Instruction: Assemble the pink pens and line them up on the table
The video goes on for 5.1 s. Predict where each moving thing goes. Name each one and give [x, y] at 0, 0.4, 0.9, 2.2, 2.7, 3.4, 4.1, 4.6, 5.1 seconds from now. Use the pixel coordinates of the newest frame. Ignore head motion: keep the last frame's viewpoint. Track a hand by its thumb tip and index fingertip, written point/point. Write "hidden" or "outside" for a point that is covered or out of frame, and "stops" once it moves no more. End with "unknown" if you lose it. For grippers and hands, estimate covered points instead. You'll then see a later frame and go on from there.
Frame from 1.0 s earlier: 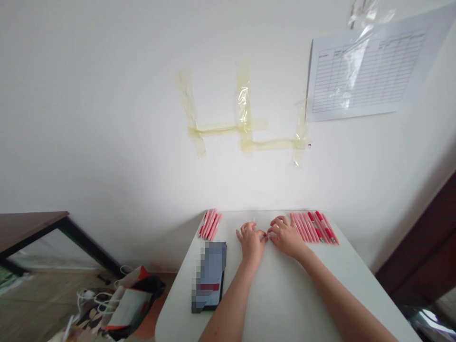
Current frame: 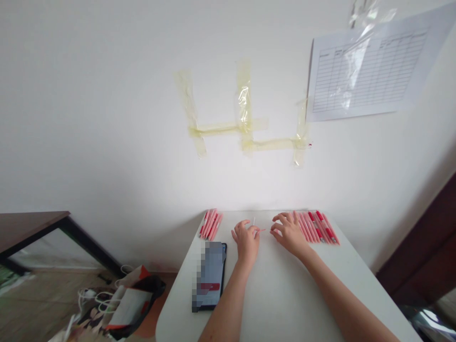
thin white pen refill: [254, 219] [254, 219] [254, 219] [254, 219] [254, 219] [254, 219] [254, 219] [258, 222] [266, 221]
right hand: [273, 230]/[273, 231] [273, 230]/[272, 231] [271, 231]/[270, 232] [280, 225]/[277, 226] [277, 226]/[274, 226] [275, 227]/[272, 228] [277, 223]/[275, 222] [280, 223]/[277, 222] [286, 221]/[282, 219]

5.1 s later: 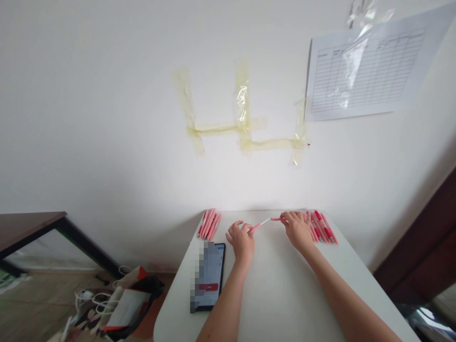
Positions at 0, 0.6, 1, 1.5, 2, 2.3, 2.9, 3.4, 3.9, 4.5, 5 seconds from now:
pink pen with red clicker: [278, 219] [270, 226] stops
right hand: [284, 220]/[281, 219] [279, 223]/[275, 222] [276, 224]/[273, 224] [274, 225]/[271, 225] [275, 225]/[273, 224] [274, 226]/[274, 227] [274, 227]/[273, 227] [275, 226]/[273, 225] stops

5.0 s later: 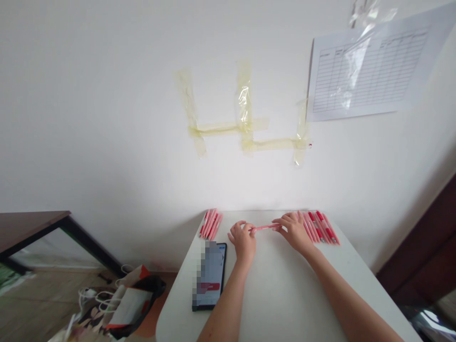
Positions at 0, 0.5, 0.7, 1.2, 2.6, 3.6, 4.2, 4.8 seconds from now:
pink pen with red clicker: [269, 226] [267, 227] [268, 226] [267, 227] [268, 226] [290, 228] stops
left hand: [252, 231]/[254, 229] [252, 232]/[255, 229] [252, 231]/[254, 230] [252, 231]/[255, 230] [253, 230]/[256, 232] [262, 239]/[258, 232] unknown
right hand: [276, 227]/[272, 224] [276, 225]/[274, 225] [277, 226]/[274, 221] [276, 225]/[276, 227] [278, 224]/[277, 224] [300, 207]/[296, 210] [305, 210]/[306, 217] [303, 211]/[306, 217]

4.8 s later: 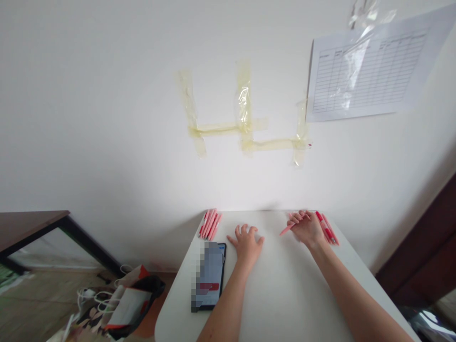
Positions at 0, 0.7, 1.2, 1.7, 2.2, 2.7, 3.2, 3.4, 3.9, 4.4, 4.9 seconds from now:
pink pen with red clicker: [290, 226] [290, 227] [293, 219] [314, 211] [319, 219] [322, 222] [326, 227] stops
left hand: [261, 239]/[257, 232] [261, 239]/[257, 231] [261, 239]/[257, 231] [261, 239]/[257, 231] [261, 239]/[258, 231] [261, 239]/[257, 231] [261, 238]/[258, 231] [261, 238]/[258, 231] [262, 239]/[258, 231] [246, 234]/[244, 228] [219, 225]/[221, 218]
right hand: [303, 211]/[305, 217] [304, 208]/[304, 215] [295, 215]/[297, 207] [314, 214]/[313, 215] [318, 220]/[317, 225] [321, 220]/[319, 224] [302, 216]/[301, 213] [282, 225]/[276, 223] [272, 236]/[264, 231] stops

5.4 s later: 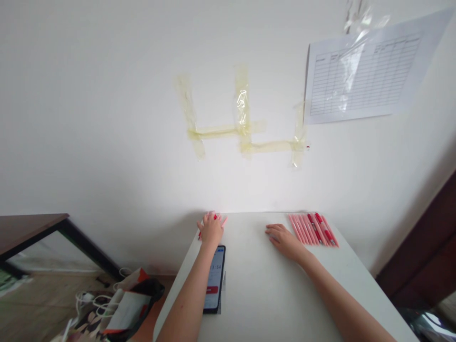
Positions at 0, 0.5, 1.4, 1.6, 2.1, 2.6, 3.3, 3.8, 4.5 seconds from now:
pink pen: [224, 222] [238, 222] [264, 237] [265, 235] [267, 231] stops
left hand: [219, 227]/[221, 219] [234, 226]/[235, 227] [263, 238]/[263, 240] [260, 239]/[260, 238] [254, 238]/[256, 236] [252, 236]/[256, 234] [250, 236]/[257, 236] [251, 237]/[257, 236] [255, 236]/[258, 232]
right hand: [271, 238]/[264, 234] [272, 238]/[264, 232] [268, 237]/[265, 237] [272, 233]/[268, 233] [280, 228]/[274, 227] stops

